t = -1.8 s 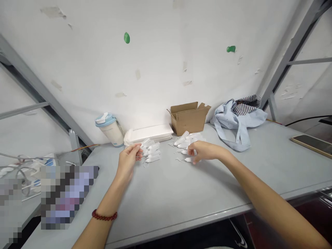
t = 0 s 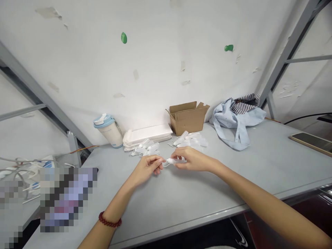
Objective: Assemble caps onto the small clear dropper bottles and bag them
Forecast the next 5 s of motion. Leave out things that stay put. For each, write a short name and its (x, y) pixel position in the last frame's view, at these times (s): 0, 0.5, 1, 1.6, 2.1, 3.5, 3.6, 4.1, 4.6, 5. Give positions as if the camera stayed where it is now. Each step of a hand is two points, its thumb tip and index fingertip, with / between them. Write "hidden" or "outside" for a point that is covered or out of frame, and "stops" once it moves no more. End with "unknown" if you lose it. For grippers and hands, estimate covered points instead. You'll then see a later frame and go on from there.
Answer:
small clear dropper bottle with white cap: (174, 161) (174, 162) (172, 164) (172, 164) (174, 163) (174, 160) (174, 160) (179, 153) (175, 158) (159, 157)
left hand: (165, 159)/(166, 165) (165, 160)/(164, 168) (165, 161)/(162, 171) (167, 163)/(163, 174) (167, 163)/(164, 174) (163, 161)/(164, 169) (163, 162)/(164, 168) (157, 155)/(160, 157) (163, 158)/(166, 164) (152, 152)/(153, 158)
right hand: (178, 165)/(172, 162) (177, 165)/(172, 164) (173, 168)/(170, 166) (172, 166)/(168, 166) (172, 166)/(171, 169) (171, 163)/(166, 161) (171, 163)/(166, 161) (174, 156)/(170, 153) (171, 160)/(168, 158) (177, 152)/(175, 148)

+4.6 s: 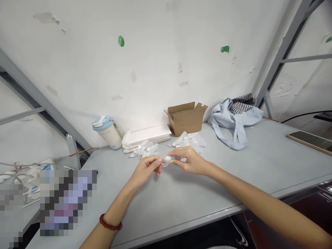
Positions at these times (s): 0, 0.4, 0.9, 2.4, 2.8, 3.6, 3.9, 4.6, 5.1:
small clear dropper bottle with white cap: (172, 159) (157, 158) (154, 156) stops
small clear dropper bottle with white cap: (192, 152) (192, 152) (184, 160) (172, 161) (172, 160) (172, 161) (172, 160) (171, 162) (171, 164)
left hand: (162, 159)/(165, 165) (151, 153)/(152, 159) (143, 151)/(142, 147) (161, 156)/(164, 164) (162, 157)/(164, 165) (163, 158)/(165, 166) (162, 157)/(164, 165) (164, 159)/(165, 167) (165, 161)/(165, 169)
right hand: (170, 161)/(167, 159) (176, 153)/(174, 149) (183, 162)/(184, 159) (175, 164)/(172, 160) (175, 163)/(172, 161) (174, 164)/(170, 161) (173, 163)/(171, 160) (173, 164)/(170, 161) (172, 166)/(169, 164)

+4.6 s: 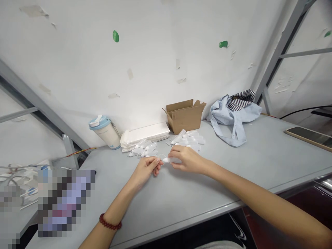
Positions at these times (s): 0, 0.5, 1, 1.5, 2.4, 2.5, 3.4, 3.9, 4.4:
small clear dropper bottle with white cap: (170, 160) (170, 162) (170, 163) (170, 160) (150, 160) (129, 175) stops
small clear dropper bottle with white cap: hidden (180, 144) (180, 144) (180, 144) (180, 144) (176, 144) (173, 147) (167, 150) (166, 151)
left hand: (163, 158)/(164, 165) (164, 159)/(164, 168) (164, 160)/(164, 169) (158, 153)/(160, 162) (140, 147)/(138, 144) (140, 148)/(136, 144) (148, 152)/(149, 151) (159, 157)/(159, 155) (156, 154)/(158, 159)
right hand: (172, 162)/(168, 160) (171, 164)/(168, 163) (171, 165)/(168, 164) (170, 162)/(168, 159) (179, 151)/(172, 145) (180, 150)/(173, 142) (177, 145)/(172, 145) (172, 146)/(171, 147) (170, 147)/(170, 149)

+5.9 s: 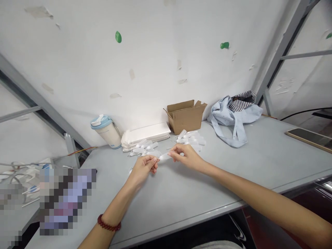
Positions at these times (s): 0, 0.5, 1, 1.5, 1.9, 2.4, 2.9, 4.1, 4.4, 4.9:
small clear dropper bottle with white cap: (165, 157) (165, 159) (165, 159) (164, 159) (164, 156) (151, 159) (154, 153) stops
small clear dropper bottle with white cap: hidden (182, 135) (182, 135) (182, 135) (182, 135) (182, 135) (182, 136) (175, 138) (172, 147) (171, 150)
left hand: (160, 157)/(159, 163) (160, 158)/(159, 164) (160, 160)/(159, 165) (157, 154)/(157, 161) (157, 155)/(157, 160) (142, 148)/(144, 148) (143, 148)/(144, 148) (153, 154)/(155, 153) (163, 158)/(162, 157) (165, 161)/(163, 164)
right hand: (169, 153)/(171, 157) (168, 155)/(171, 159) (169, 157)/(171, 161) (167, 157)/(170, 162) (168, 154)/(171, 158) (178, 139)/(177, 143) (179, 141)/(177, 134) (181, 135)/(179, 136) (175, 140)/(174, 142) (173, 141)/(175, 146)

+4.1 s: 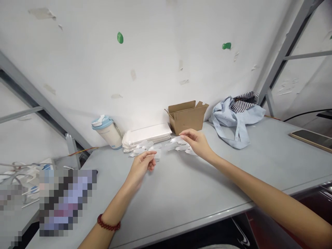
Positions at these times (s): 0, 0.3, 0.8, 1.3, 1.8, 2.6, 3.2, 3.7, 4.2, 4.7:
small clear dropper bottle with white cap: (177, 139) (174, 148) (173, 151) (173, 153) (173, 153) (174, 154) (171, 157) (171, 162) (172, 164) (173, 159)
left hand: (155, 155)/(157, 154) (164, 160)/(164, 158) (166, 162)/(164, 165) (167, 161)/(165, 165) (167, 161)/(166, 164) (168, 162)/(166, 167) (164, 160)/(163, 164) (165, 166)/(164, 170) (166, 169)/(166, 173) (166, 162)/(165, 169)
right hand: (183, 136)/(181, 137) (176, 141)/(176, 143) (175, 142)/(176, 147) (174, 144)/(176, 149) (174, 144)/(177, 149) (174, 146)/(176, 151) (172, 154)/(171, 156) (171, 157)/(172, 162) (170, 159)/(172, 164) (172, 152)/(182, 162)

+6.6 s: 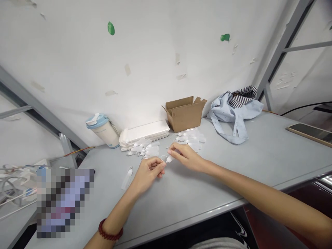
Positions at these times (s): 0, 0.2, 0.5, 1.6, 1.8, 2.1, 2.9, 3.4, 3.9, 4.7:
small clear dropper bottle with white cap: (171, 158) (165, 153) (149, 159) (153, 155) (153, 155) hidden hidden hidden hidden hidden
small clear dropper bottle with white cap: hidden hidden (179, 146) (175, 142) (172, 145) (171, 151) (172, 153) stops
left hand: (167, 163)/(166, 170) (158, 155)/(157, 160) (138, 146)/(137, 145) (151, 152)/(152, 150) (156, 154)/(156, 150) (161, 159)/(161, 152) (162, 157)/(163, 164) (163, 157)/(165, 163) stops
right hand: (169, 151)/(171, 156) (167, 157)/(166, 149) (176, 150)/(172, 146) (177, 141)/(174, 142) (174, 140)/(174, 145) (172, 144)/(171, 149) (169, 146)/(175, 153) (169, 147)/(177, 154) (169, 147)/(179, 154) (169, 150)/(174, 157)

